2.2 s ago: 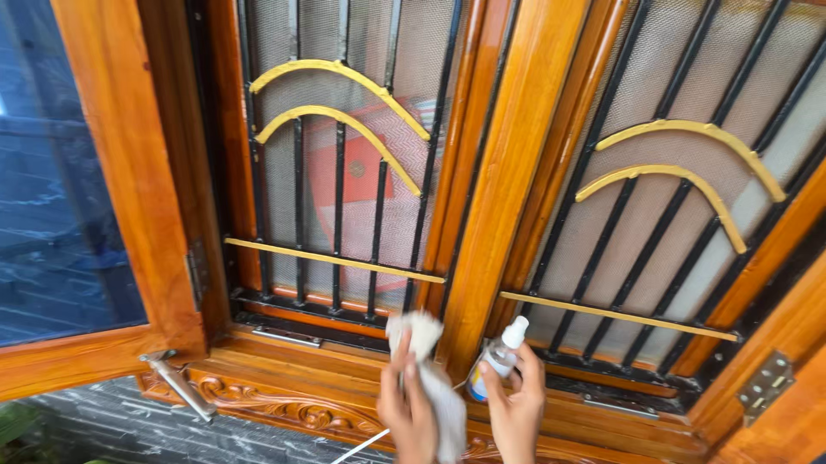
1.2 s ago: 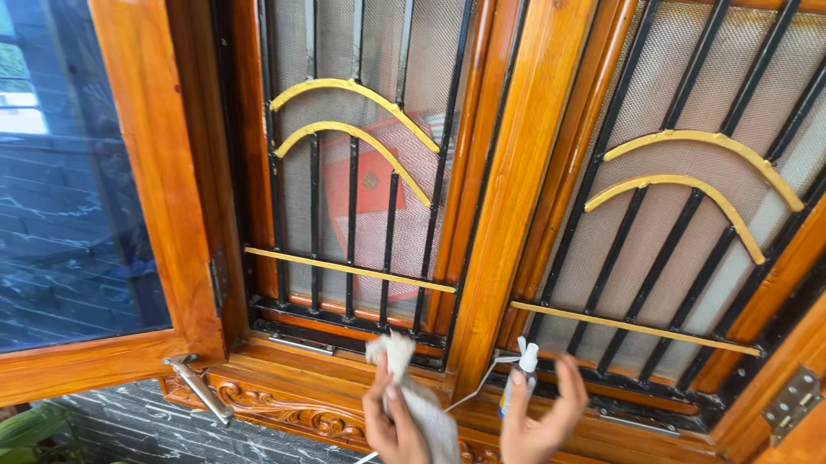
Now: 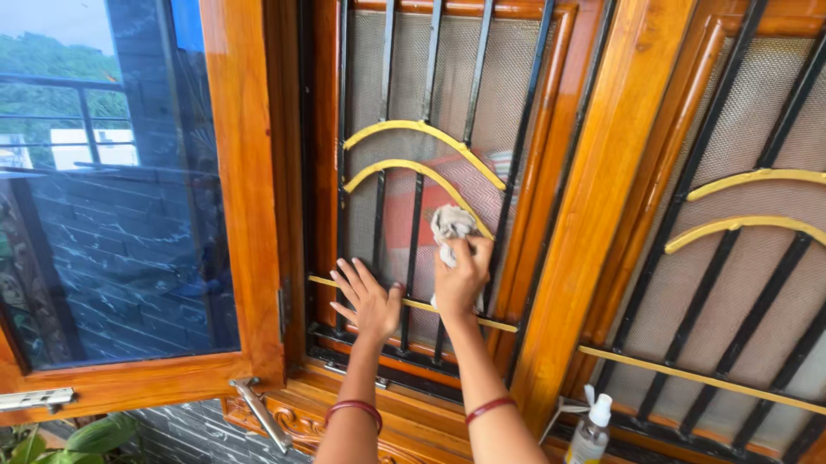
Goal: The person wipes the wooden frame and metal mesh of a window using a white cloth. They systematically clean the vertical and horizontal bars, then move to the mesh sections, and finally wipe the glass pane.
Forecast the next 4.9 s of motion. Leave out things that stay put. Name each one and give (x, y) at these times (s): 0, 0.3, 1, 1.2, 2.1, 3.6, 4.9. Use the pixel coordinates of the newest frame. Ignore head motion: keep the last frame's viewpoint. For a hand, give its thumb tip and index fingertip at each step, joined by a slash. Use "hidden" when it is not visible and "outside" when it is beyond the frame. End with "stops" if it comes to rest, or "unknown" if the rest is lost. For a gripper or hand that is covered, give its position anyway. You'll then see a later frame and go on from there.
white cloth: (450, 229) (445, 283) (414, 193) (415, 194) (369, 176) (335, 253) (471, 227)
left hand: (399, 286)/(352, 261) (399, 294)/(352, 268) (398, 294)/(350, 268) (397, 292)/(350, 266) (402, 291)/(353, 264) (360, 271)/(319, 242) (494, 240)/(496, 229)
right hand: (439, 251)/(447, 243) (436, 301)/(441, 291) (401, 216)/(405, 199) (403, 221)/(408, 205) (381, 194)/(371, 175) (393, 276)/(409, 238) (492, 258)/(527, 235)

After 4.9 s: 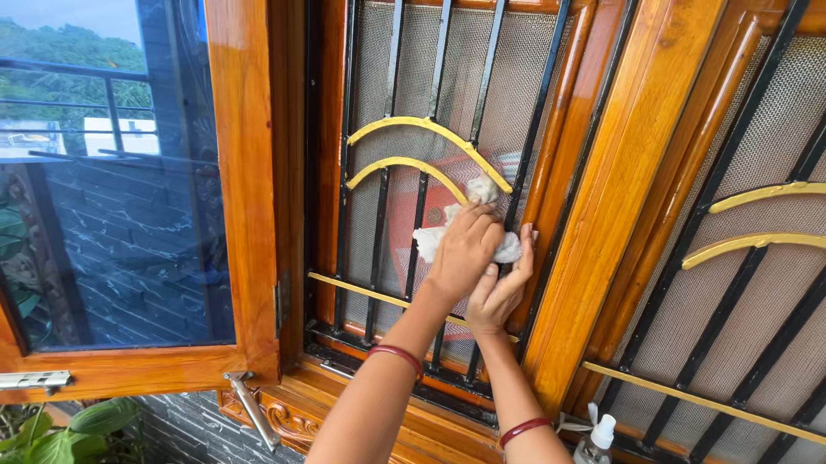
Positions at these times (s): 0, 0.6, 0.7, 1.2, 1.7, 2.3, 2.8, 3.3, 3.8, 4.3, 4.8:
white cloth: (471, 226) (330, 128) (355, 126) (456, 148) (467, 221) (370, 186) (389, 209) (391, 264) (431, 198) (425, 234) (408, 282)
left hand: (495, 241)/(497, 229) (363, 150)/(328, 116) (387, 148)/(351, 109) (473, 181)/(468, 128) (457, 236)/(453, 207) (422, 207)/(384, 170) (409, 225)/(382, 197) (391, 276)/(379, 263) (448, 215)/(443, 176) (443, 253)/(448, 220) (435, 300)/(430, 277)

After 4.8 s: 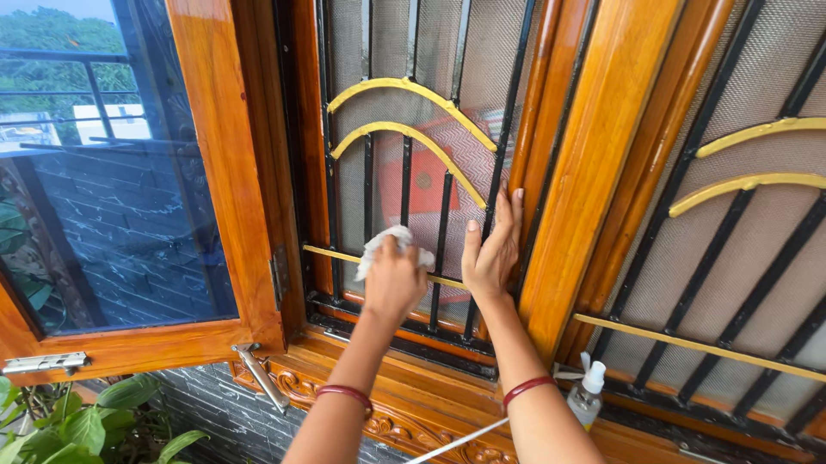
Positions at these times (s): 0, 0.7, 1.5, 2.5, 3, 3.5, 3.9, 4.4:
white cloth: (391, 250) (442, 212) (434, 252) (471, 258) (462, 280) (485, 247) (478, 279) (331, 245)
left hand: (418, 265)/(413, 243) (460, 232)/(463, 194) (458, 271)/(454, 242) (478, 288)/(494, 253) (468, 301)/(485, 264) (491, 278)/(511, 238) (485, 309)/(504, 285) (341, 250)/(339, 225)
right hand: (473, 220)/(500, 192) (482, 229)/(503, 200) (482, 259)/(512, 228) (434, 330)/(463, 292) (437, 365)/(456, 329) (439, 366)/(460, 335) (441, 364)/(456, 334) (437, 357)/(454, 327)

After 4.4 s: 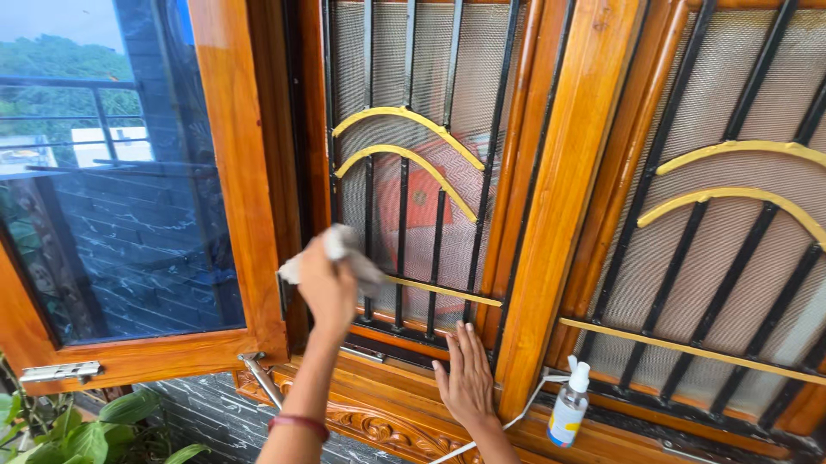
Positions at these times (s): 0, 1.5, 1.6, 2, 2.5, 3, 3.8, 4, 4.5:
white cloth: (336, 255) (322, 233) (346, 239) (360, 261) (375, 308) (383, 261) (402, 276) (407, 279) (408, 295)
left hand: (344, 260)/(342, 237) (334, 257)/(327, 216) (354, 257)/(345, 217) (370, 277)/(355, 248) (362, 328)/(372, 293) (397, 289)/(394, 249) (411, 299)/(413, 272) (422, 298)/(421, 274) (424, 313)/(423, 294)
right hand: (436, 362)/(451, 333) (427, 365)/(450, 329) (428, 364)/(451, 329) (427, 363)/(451, 327) (428, 364)/(450, 328) (429, 363)/(452, 328) (429, 369)/(450, 334) stops

